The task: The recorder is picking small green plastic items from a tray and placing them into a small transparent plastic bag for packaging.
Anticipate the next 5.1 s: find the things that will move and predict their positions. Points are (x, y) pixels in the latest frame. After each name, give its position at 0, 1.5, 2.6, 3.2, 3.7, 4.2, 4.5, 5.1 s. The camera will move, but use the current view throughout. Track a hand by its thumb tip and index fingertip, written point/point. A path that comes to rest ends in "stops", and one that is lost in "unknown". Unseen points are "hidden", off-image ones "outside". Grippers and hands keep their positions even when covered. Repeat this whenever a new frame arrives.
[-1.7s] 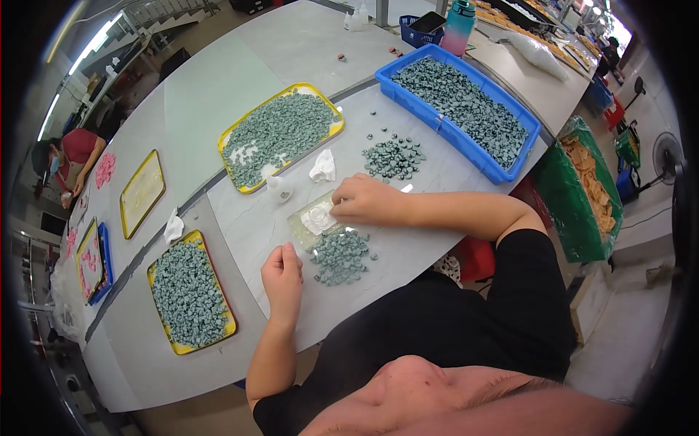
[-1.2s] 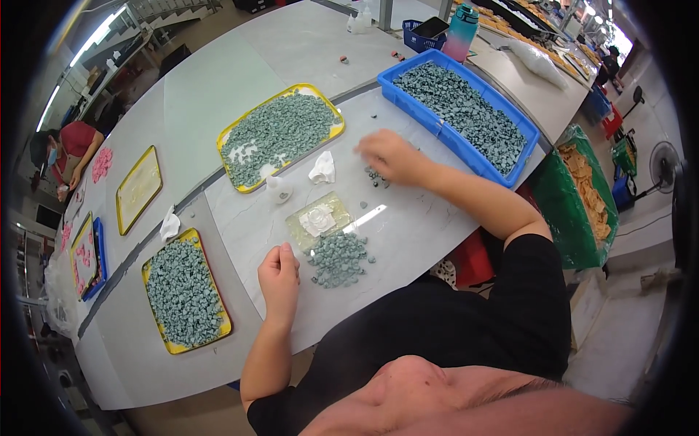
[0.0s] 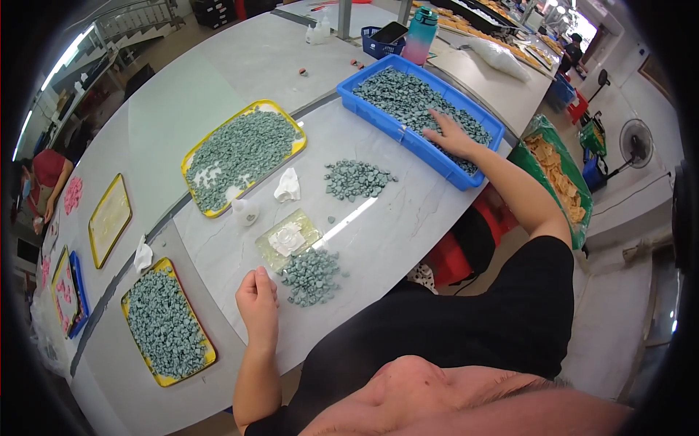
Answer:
handful of small green plastic pieces: (358, 180) (336, 183) (358, 179) (358, 179) (337, 185) (334, 192) stops
handful of small green plastic pieces: hidden hidden (445, 147) (394, 137) (333, 194) hidden hidden hidden
left hand: (261, 267)/(268, 288) (250, 265)/(257, 286) (256, 268)/(263, 289) (249, 271)/(256, 291) (238, 268)/(244, 288) (234, 274)/(241, 293) (224, 271)/(227, 288) (210, 279)/(215, 280)
right hand: (426, 131)/(432, 109) (341, 178)/(341, 165) (439, 156)/(446, 150) (385, 139)/(401, 142) (333, 207)/(330, 185) (312, 218)/(295, 199) (303, 246)/(281, 240) (298, 225)/(285, 211)

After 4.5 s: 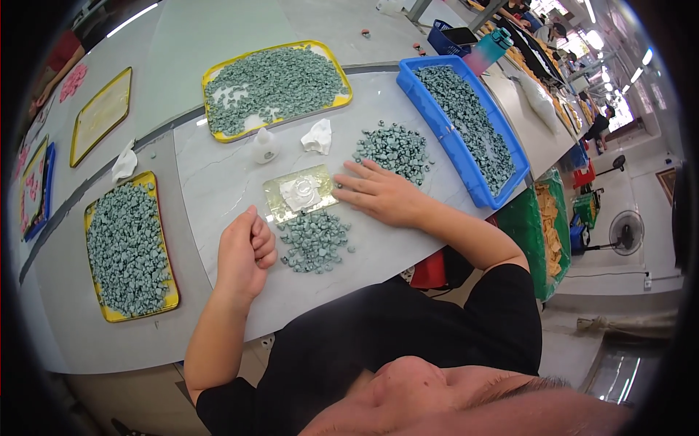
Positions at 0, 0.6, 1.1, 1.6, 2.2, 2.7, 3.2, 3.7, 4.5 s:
small green plastic piece: hidden hidden hidden (322, 177) (294, 210) (296, 216) (283, 191) (275, 197) (278, 205)
few small green plastic caps: hidden (236, 239) (250, 233) (257, 211) hidden hidden hidden hidden hidden
left hand: (254, 207)/(253, 233) (221, 213)/(230, 216) (243, 215)/(250, 206) (254, 196)/(267, 197) (289, 214)/(299, 221) (292, 220)/(300, 223) (267, 220)/(277, 215) (257, 222)/(268, 218) (258, 223)/(266, 216)
right hand: (362, 205)/(339, 190) (366, 179)/(356, 157) (343, 183)/(335, 166) (329, 183)/(325, 178) (311, 220)/(300, 206) (308, 221)/(301, 214) (304, 200)/(287, 190) (293, 204)/(279, 196) (284, 206)/(285, 206)

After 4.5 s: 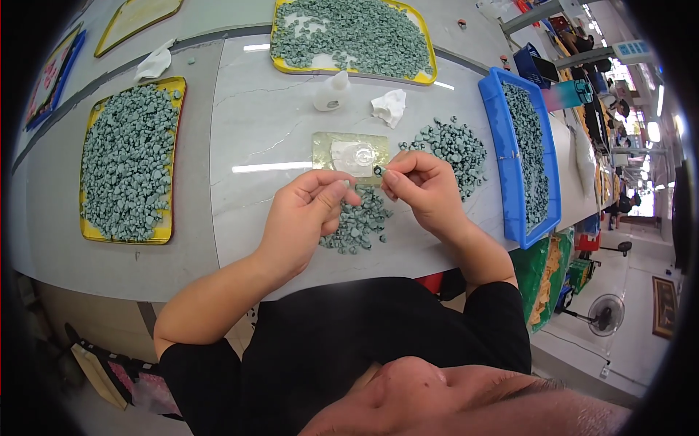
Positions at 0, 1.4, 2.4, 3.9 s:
small green plastic piece: (378, 171) (349, 196) (343, 207) hidden
left hand: (342, 186)/(352, 179) (335, 191)/(337, 206) (332, 214)/(328, 208) (346, 210)/(340, 221)
right hand: (386, 176)/(388, 176) (362, 213)/(358, 197) (355, 216)/(348, 206) (404, 170)/(396, 159)

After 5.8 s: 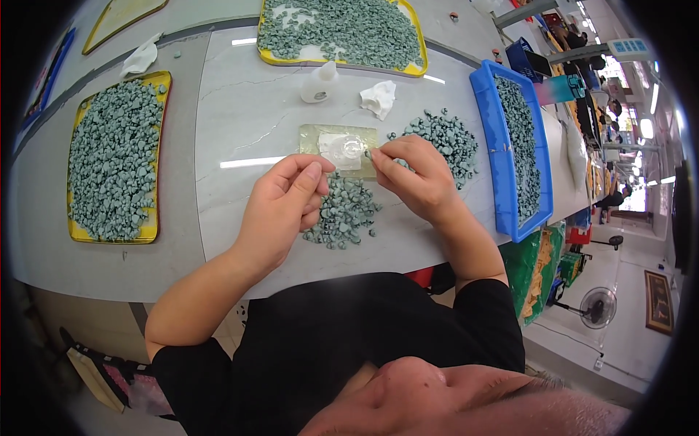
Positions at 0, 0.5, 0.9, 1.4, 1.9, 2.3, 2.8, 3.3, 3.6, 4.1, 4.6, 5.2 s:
small green plastic piece: (368, 154) (366, 148) (353, 152) (352, 152) (348, 165) (339, 193) (320, 201) (313, 213) (311, 213) (316, 201) hidden hidden
left hand: (315, 168)/(330, 167) (317, 172)/(323, 175) (318, 181)/(324, 172) (315, 182)/(319, 178) (307, 182)/(309, 186) (314, 186)/(312, 211) (309, 189)/(302, 224) (298, 206)/(295, 232) (296, 200)/(298, 236) (301, 192)/(303, 229) (316, 194)/(310, 225) (329, 219)/(328, 234)
right hand: (382, 164)/(377, 153) (382, 162)/(376, 149) (376, 169)/(364, 153) (372, 169)/(362, 153) (359, 176)/(355, 168) (344, 199)/(344, 194) (335, 214)/(330, 206) (319, 226)/(315, 219) (318, 222)/(312, 213) (328, 206)/(324, 196) (346, 200)/(339, 187) (397, 150)/(390, 137)

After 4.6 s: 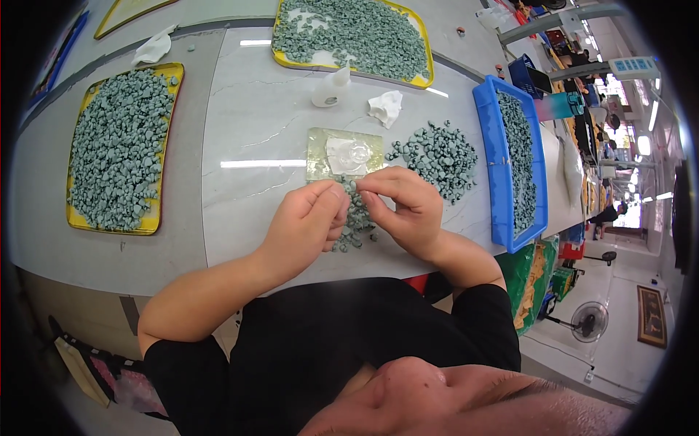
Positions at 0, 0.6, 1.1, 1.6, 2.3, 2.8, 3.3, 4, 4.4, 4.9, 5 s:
small green plastic piece: hidden hidden (398, 158) (359, 191) (366, 157) (365, 160) (354, 187) (332, 200) (328, 205) (334, 210) (337, 209)
left hand: (340, 186)/(332, 215) (348, 212)/(347, 226) (327, 169)/(335, 168) (352, 194)/(358, 198) (333, 190)/(335, 177) (324, 183)/(326, 179) (327, 180)/(323, 206) (321, 187)/(319, 215) (314, 201)/(312, 218) (325, 205)/(319, 219) (328, 201)/(323, 219)
right hand: (365, 195)/(361, 181) (413, 152)/(407, 140) (399, 163)/(394, 150) (367, 203)/(368, 194) (381, 172)/(374, 161) (373, 172)/(373, 166) (355, 197)/(358, 191) (342, 207)/(340, 205) (335, 214)/(330, 204) (333, 219)/(338, 213) (340, 214)/(341, 209)

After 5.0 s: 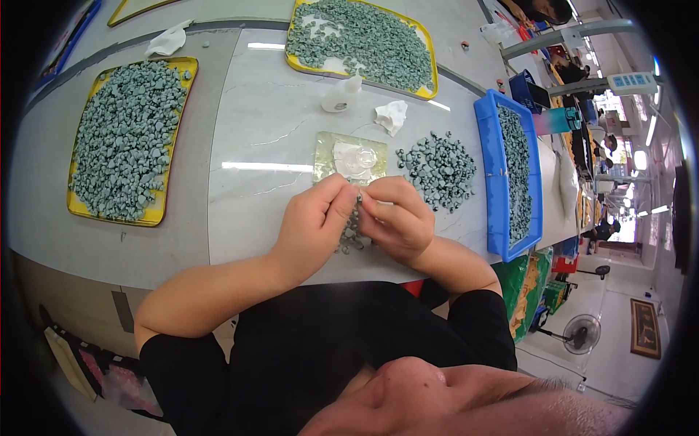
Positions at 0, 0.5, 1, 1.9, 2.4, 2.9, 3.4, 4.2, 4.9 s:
small green plastic piece: hidden hidden hidden hidden hidden (405, 162) (366, 187) (378, 156) (376, 168)
left hand: (352, 190)/(345, 208) (350, 183)/(351, 207) (357, 200)/(354, 206) (358, 191)/(351, 206) (357, 192)/(348, 212) (344, 178)/(349, 169) (364, 192)/(362, 195) (349, 183)/(350, 180) (344, 176)/(346, 190)
right hand: (360, 204)/(364, 197) (367, 197)/(369, 181) (368, 201)/(372, 182) (376, 199)/(373, 181) (391, 180)/(383, 168) (408, 168)/(407, 156) (378, 200)/(379, 185) (392, 173)/(388, 156) (380, 178)/(381, 172)

